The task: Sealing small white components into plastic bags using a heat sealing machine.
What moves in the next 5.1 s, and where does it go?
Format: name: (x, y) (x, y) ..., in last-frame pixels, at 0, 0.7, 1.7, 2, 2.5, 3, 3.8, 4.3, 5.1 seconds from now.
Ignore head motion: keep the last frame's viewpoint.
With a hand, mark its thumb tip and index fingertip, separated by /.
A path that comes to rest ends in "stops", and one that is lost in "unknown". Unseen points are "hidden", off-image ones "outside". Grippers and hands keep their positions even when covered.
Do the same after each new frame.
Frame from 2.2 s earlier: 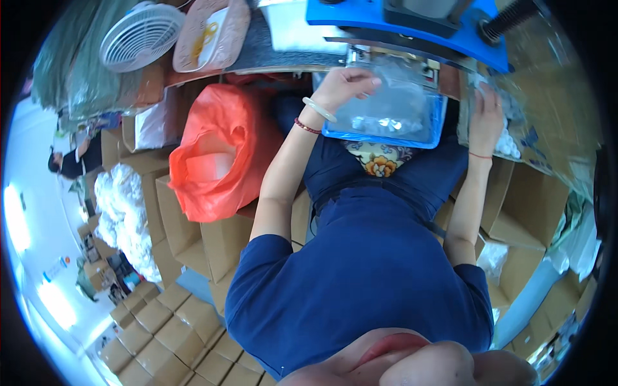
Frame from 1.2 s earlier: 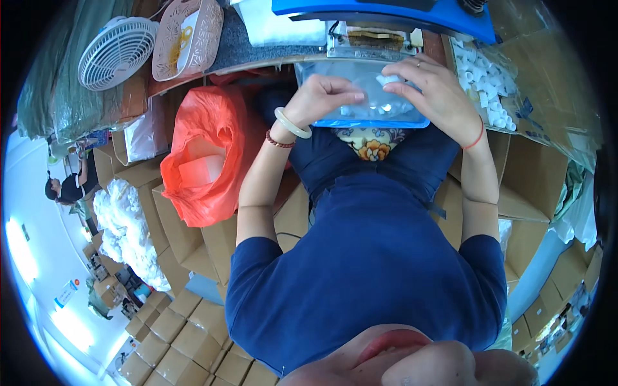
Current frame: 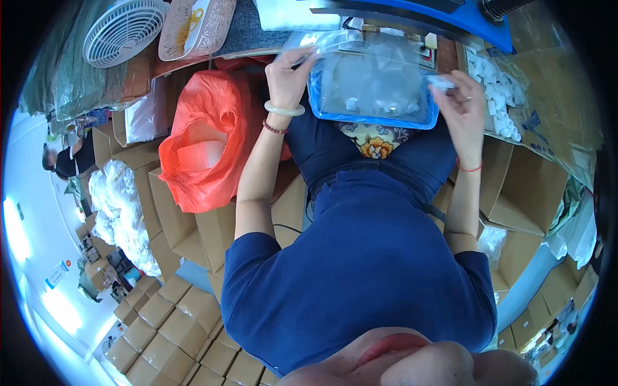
clear plastic pouch: (321, 43) (388, 96) (391, 64) hidden hidden hidden hidden hidden hidden
white plastic spout: (439, 83) (411, 68) hidden hidden hidden hidden hidden hidden hidden
clear plastic pouch: hidden hidden (319, 48) (364, 68) (389, 74) (389, 64) hidden hidden hidden
white plastic spout: hidden hidden (460, 78) (411, 60) (393, 35) hidden hidden hidden hidden
clear plastic pouch: hidden hidden hidden hidden hidden hidden (367, 75) (389, 69) (393, 65)
white plastic spout: hidden hidden hidden hidden hidden hidden (404, 63) (389, 29) hidden
left hand: (316, 56)/(312, 48) (380, 91)/(384, 91) (319, 59)/(317, 50) (356, 75)/(355, 67) (383, 69)/(389, 69) (322, 27)/(311, 13) (359, 77)/(359, 67) (378, 56)/(387, 58) (323, 16)/outside
right hand: (438, 90)/(446, 72) (416, 74)/(413, 60) (456, 86)/(460, 72) (410, 78)/(412, 57) (444, 61)/(445, 49) (477, 80)/(475, 67) (409, 71)/(415, 55) (457, 65)/(464, 51) (485, 77)/(494, 69)

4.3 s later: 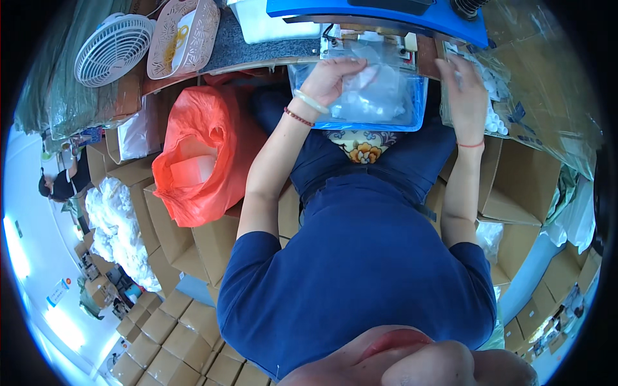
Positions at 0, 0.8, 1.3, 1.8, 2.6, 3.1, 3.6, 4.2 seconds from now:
clear plastic pouch: hidden (277, 30) (298, 62) (355, 90) (375, 70) (375, 70) hidden hidden
clear plastic pouch: hidden hidden hidden hidden hidden (311, 70) (298, 63) (362, 100)
left hand: (361, 65)/(370, 67) (306, 28)/(281, 7) (302, 70)/(303, 62) (354, 94)/(353, 88) (327, 49)/(325, 43) (312, 77)/(311, 66) (305, 69)/(304, 61) (364, 106)/(370, 104)
right hand: (439, 68)/(445, 53) (468, 77)/(477, 68) (472, 87)/(480, 81) (393, 91)/(393, 74) (464, 82)/(466, 70) (395, 97)/(393, 82) (390, 108)/(392, 95) (392, 85)/(388, 67)

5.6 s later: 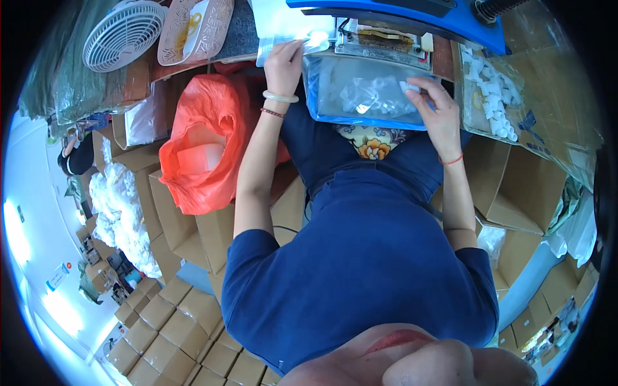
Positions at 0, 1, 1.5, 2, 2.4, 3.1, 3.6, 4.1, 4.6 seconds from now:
clear plastic pouch: (295, 41) (379, 81) (390, 82) (389, 63) (389, 63) hidden hidden hidden hidden
white plastic spout: (409, 88) (405, 55) (391, 41) hidden hidden hidden hidden hidden hidden
clear plastic pouch: hidden hidden hidden hidden (332, 59) (385, 71) (386, 67) (386, 67) hidden
white plastic spout: hidden hidden hidden hidden (413, 89) (385, 34) (386, 40) (388, 48) hidden
clear plastic pouch: hidden hidden hidden hidden hidden hidden (297, 42) (354, 72) (379, 103)
left hand: (303, 52)/(304, 45) (372, 85)/(373, 81) (376, 71)/(384, 71) (318, 42)/(310, 27) (327, 71)/(326, 61) (372, 60)/(379, 58) (310, 57)/(310, 46) (345, 83)/(344, 73) (375, 99)/(380, 99)
right hand: (409, 96)/(410, 83) (410, 61)/(410, 47) (441, 67)/(444, 51) (477, 79)/(481, 73) (417, 93)/(420, 78) (464, 78)/(468, 67) (477, 86)/(482, 70) (405, 94)/(408, 75) (405, 88)/(402, 69)

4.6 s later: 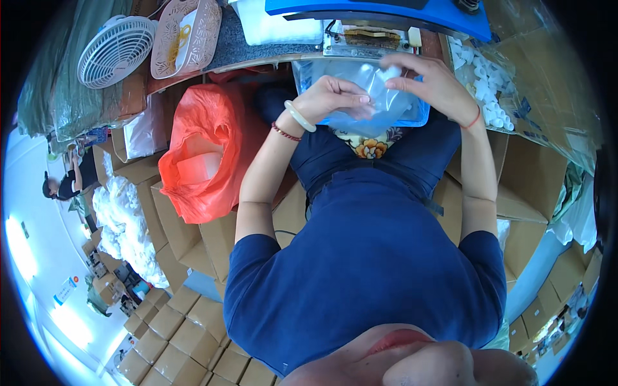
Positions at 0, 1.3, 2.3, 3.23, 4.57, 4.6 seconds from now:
clear plastic pouch: (367, 100) (370, 69) hidden hidden hidden hidden
white plastic spout: (390, 72) (369, 34) hidden hidden hidden hidden
clear plastic pouch: hidden (339, 69) (373, 73) hidden hidden hidden
clear plastic pouch: hidden hidden hidden (353, 73) (373, 64) (373, 64)
left hand: (364, 96)/(369, 96) (332, 82)/(329, 74) (342, 57)/(345, 55) (343, 84)/(341, 75) (297, 62)/(292, 50) (295, 60)/(292, 50)
right hand: (392, 83)/(388, 63) (393, 85)/(395, 67) (459, 82)/(462, 74) (402, 89)/(402, 73) (467, 79)/(464, 63) (469, 80)/(467, 64)

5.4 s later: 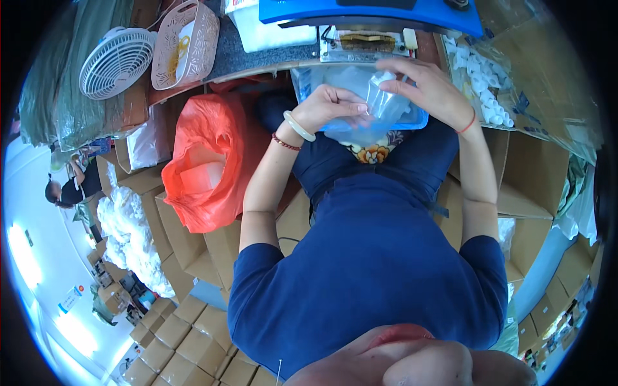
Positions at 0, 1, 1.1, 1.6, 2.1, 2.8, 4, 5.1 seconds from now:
clear plastic pouch: (371, 106) (368, 68) (368, 68) hidden hidden hidden hidden hidden
clear plastic pouch: hidden (281, 46) (279, 47) (349, 82) (371, 79) (378, 68) hidden hidden
white plastic spout: hidden hidden hidden (387, 67) (367, 37) hidden hidden hidden
clear plastic pouch: hidden hidden hidden hidden hidden (283, 55) (372, 71) hidden
left hand: (362, 107)/(368, 106) (293, 67)/(292, 56) (291, 64)/(291, 57) (341, 89)/(340, 81) (358, 72)/(368, 73) (311, 75)/(302, 55) (362, 62)/(369, 61) (316, 78)/(312, 69)
right hand: (389, 86)/(389, 70) (471, 80)/(478, 71) (473, 76)/(481, 67) (391, 82)/(391, 63) (439, 62)/(441, 50) (470, 74)/(477, 68) (458, 63)/(459, 51) (395, 102)/(394, 83)

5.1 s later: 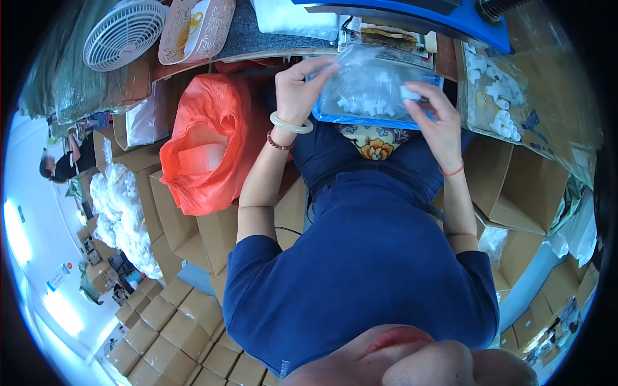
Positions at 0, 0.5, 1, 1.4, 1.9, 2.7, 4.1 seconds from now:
clear plastic pouch: (346, 62) (401, 96) (403, 68) (385, 77) (385, 77) hidden hidden
white plastic spout: (409, 93) (399, 79) (394, 69) (389, 62) (384, 53) hidden hidden
clear plastic pouch: hidden hidden hidden hidden (290, 38) (373, 101) (387, 91)
white plastic spout: hidden hidden hidden hidden hidden (403, 75) (398, 49)
left hand: (333, 69)/(329, 60) (372, 96)/(374, 91) (377, 58)/(382, 59) (321, 43)/(309, 21) (305, 55)/(307, 46) (375, 95)/(381, 96) (381, 78)/(389, 81)
right hand: (410, 103)/(412, 85) (408, 86)/(406, 70) (473, 82)/(471, 67) (472, 81)/(475, 69) (474, 80)/(481, 69) (402, 84)/(401, 70) (427, 65)/(426, 52)

